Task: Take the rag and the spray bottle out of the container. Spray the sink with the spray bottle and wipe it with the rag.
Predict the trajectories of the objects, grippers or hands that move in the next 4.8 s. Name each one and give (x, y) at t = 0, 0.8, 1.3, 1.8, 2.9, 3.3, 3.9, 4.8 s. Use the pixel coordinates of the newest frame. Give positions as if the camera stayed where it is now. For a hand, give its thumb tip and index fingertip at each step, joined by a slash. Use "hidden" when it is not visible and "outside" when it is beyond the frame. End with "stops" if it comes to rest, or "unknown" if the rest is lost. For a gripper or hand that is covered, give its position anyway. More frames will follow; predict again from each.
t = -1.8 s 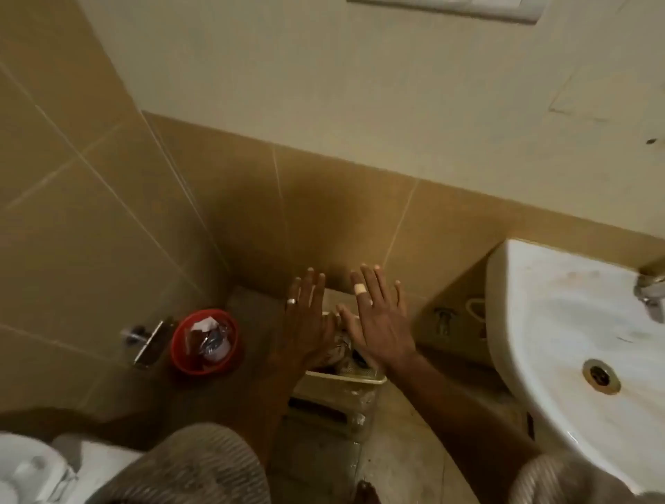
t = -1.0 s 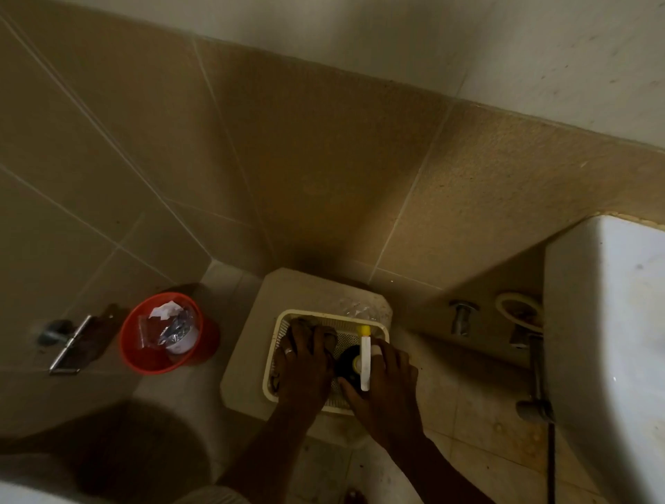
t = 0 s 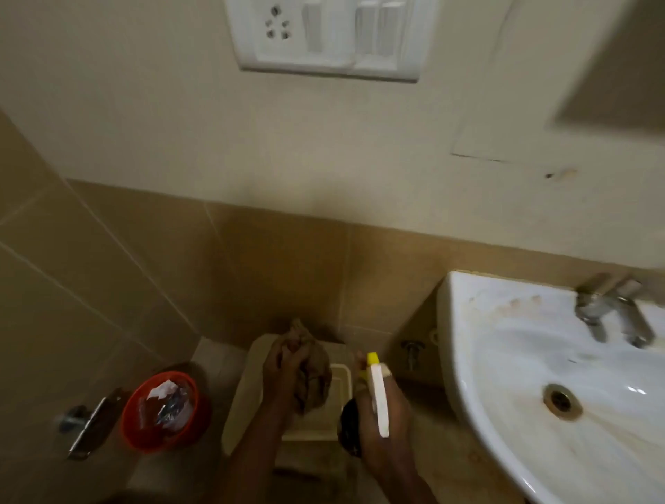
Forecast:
brown cloth rag: (308, 369) (447, 310) (546, 294) (549, 310) (477, 401) (569, 501) (468, 315) outside
black spray bottle with yellow trigger: (363, 414) (586, 448) (641, 464) (631, 426) (596, 405) (630, 384) outside outside
left hand: (310, 346)/(305, 344) (486, 315)/(461, 279) (571, 308)/(571, 273) (562, 327)/(579, 309) (528, 455)/(507, 393) outside/(599, 491) (493, 348)/(492, 313) outside
right hand: (358, 385)/(367, 365) (633, 371)/(612, 396) outside outside/(648, 351) (664, 328)/(628, 349) outside outside outside

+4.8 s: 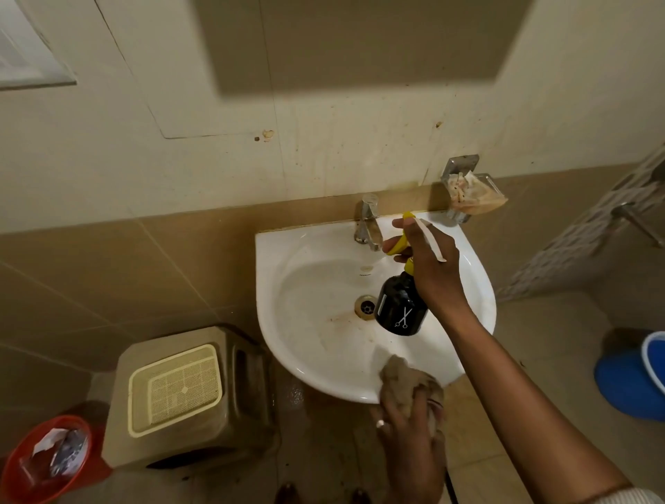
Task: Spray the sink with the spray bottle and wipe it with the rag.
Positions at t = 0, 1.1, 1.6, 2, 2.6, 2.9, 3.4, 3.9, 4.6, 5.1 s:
brown cloth rag: (410, 390) (305, 309) (322, 316) (347, 305) (391, 363) (364, 372) (292, 292) (302, 342) (459, 383) (344, 313)
black spray bottle with yellow trigger: (403, 290) (412, 374) (429, 367) (426, 339) (434, 317) (412, 314) (390, 308) (400, 323) (425, 302) (439, 273)
left hand: (442, 441)/(430, 386) (314, 323)/(314, 303) (329, 333)/(332, 313) (348, 325)/(354, 307) (406, 366)/(411, 354) (353, 383)/(356, 376) (295, 303)/(304, 290) (318, 347)/(315, 333) (476, 393)/(473, 364) (342, 302)/(352, 302)
right hand: (412, 217)/(392, 228) (353, 334)/(362, 337) (381, 319)/(388, 319) (386, 288)/(391, 298) (413, 254)/(405, 269) (391, 251)/(383, 266) (372, 244)/(364, 263) (381, 257)/(372, 274) (409, 233)/(396, 252) (436, 207)/(415, 220)

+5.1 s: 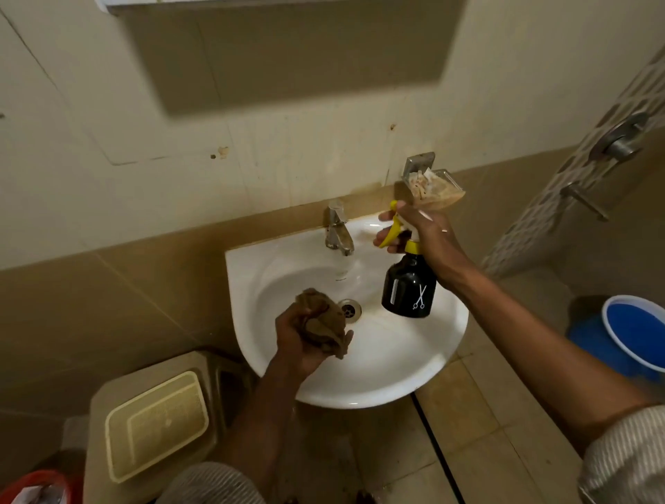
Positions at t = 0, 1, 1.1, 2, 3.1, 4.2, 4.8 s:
brown cloth rag: (323, 322) (343, 313) (353, 311) (410, 334) (332, 389) (363, 327) (442, 286)
black spray bottle with yellow trigger: (409, 272) (400, 352) (410, 353) (451, 312) (443, 364) (443, 355) (492, 341)
left hand: (320, 312)/(329, 310) (357, 329)/(351, 300) (365, 328)/(358, 301) (423, 350)/(423, 330) (330, 424)/(341, 384) (372, 340)/(361, 317) (459, 298)/(442, 271)
right hand: (399, 208)/(381, 223) (399, 305)/(403, 308) (409, 306)/(412, 310) (458, 252)/(441, 265) (440, 293)/(425, 309) (448, 288)/(431, 301) (498, 278)/(480, 292)

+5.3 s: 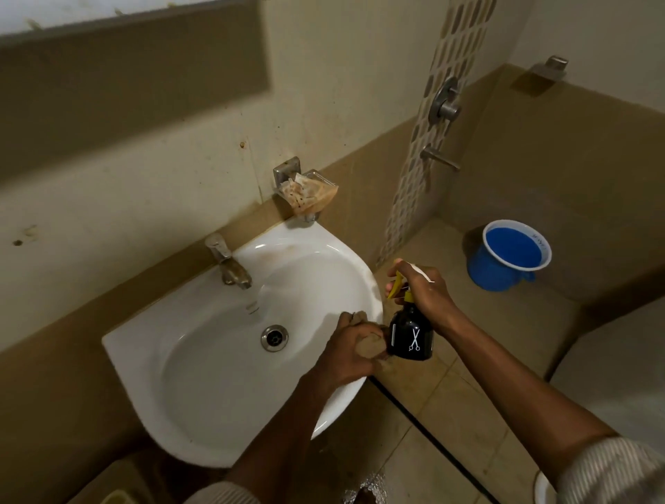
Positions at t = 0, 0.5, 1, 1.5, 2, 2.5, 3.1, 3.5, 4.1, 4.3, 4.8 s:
brown cloth rag: (365, 341) (257, 437) (102, 401) (278, 311) (272, 266) (273, 250) (358, 256) (378, 288) (282, 256) (317, 248) (358, 321)
black spray bottle with yellow trigger: (410, 322) (386, 328) (364, 323) (325, 316) (362, 294) (376, 285) (406, 289) (413, 287) (404, 284) (408, 284) (394, 283)
left hand: (384, 370)/(384, 340) (255, 474)/(267, 433) (139, 421)/(129, 418) (300, 312)/(287, 290) (295, 265)/(272, 255) (293, 256)/(267, 244) (376, 262)/(369, 258) (399, 306)/(395, 290) (301, 250)/(292, 248) (333, 266)/(324, 253) (377, 337)/(375, 324)
right hand: (398, 262)/(387, 280) (372, 264)/(361, 281) (343, 262)/(335, 279) (293, 261)/(297, 286) (333, 245)/(332, 264) (355, 233)/(349, 249) (390, 234)/(382, 256) (390, 227)/(383, 248) (385, 226)/(378, 243) (391, 225)/(382, 241) (379, 225)/(371, 245)

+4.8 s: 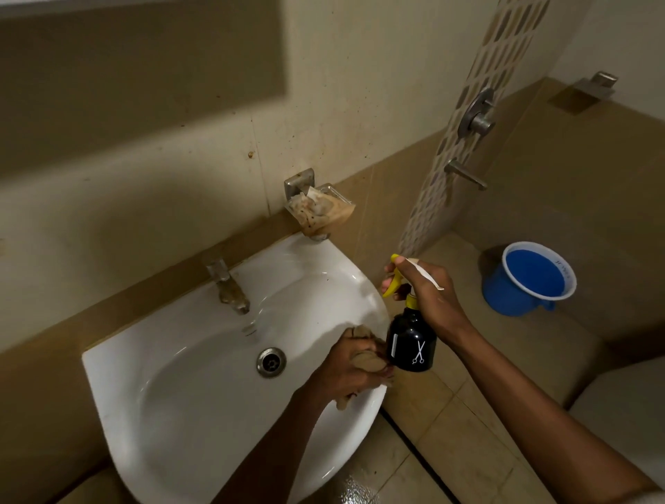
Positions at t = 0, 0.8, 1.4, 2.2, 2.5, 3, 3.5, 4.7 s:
brown cloth rag: (365, 361) (152, 453) (277, 439) (65, 392) (103, 430) outside (295, 396) (317, 305)
black spray bottle with yellow trigger: (410, 326) (375, 355) (383, 375) (256, 429) (237, 456) (275, 448) (389, 392) (395, 331)
left hand: (385, 383)/(384, 367) (158, 484)/(173, 458) (295, 449)/(297, 439) (94, 379)/(92, 381) (143, 440)/(132, 420) outside (318, 375)/(300, 377) (337, 308)/(315, 301)
right hand: (398, 258)/(388, 278) (362, 275)/(348, 294) (368, 295)/(355, 314) (216, 344)/(208, 366) (189, 369)/(187, 391) (235, 349)/(226, 374) (360, 310)/(352, 333) (383, 269)/(371, 285)

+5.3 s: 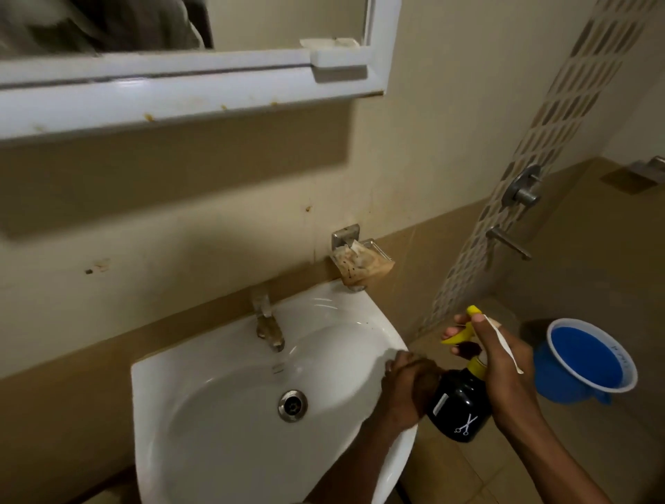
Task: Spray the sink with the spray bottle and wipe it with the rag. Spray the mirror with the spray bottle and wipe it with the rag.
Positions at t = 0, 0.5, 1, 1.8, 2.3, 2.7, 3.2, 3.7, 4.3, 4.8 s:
brown cloth rag: (416, 380) (190, 358) hidden hidden hidden hidden hidden hidden outside hidden
black spray bottle with yellow trigger: (462, 392) (298, 376) hidden hidden hidden hidden hidden hidden hidden hidden
left hand: (441, 391)/(436, 371) (310, 352)/(312, 324) unknown

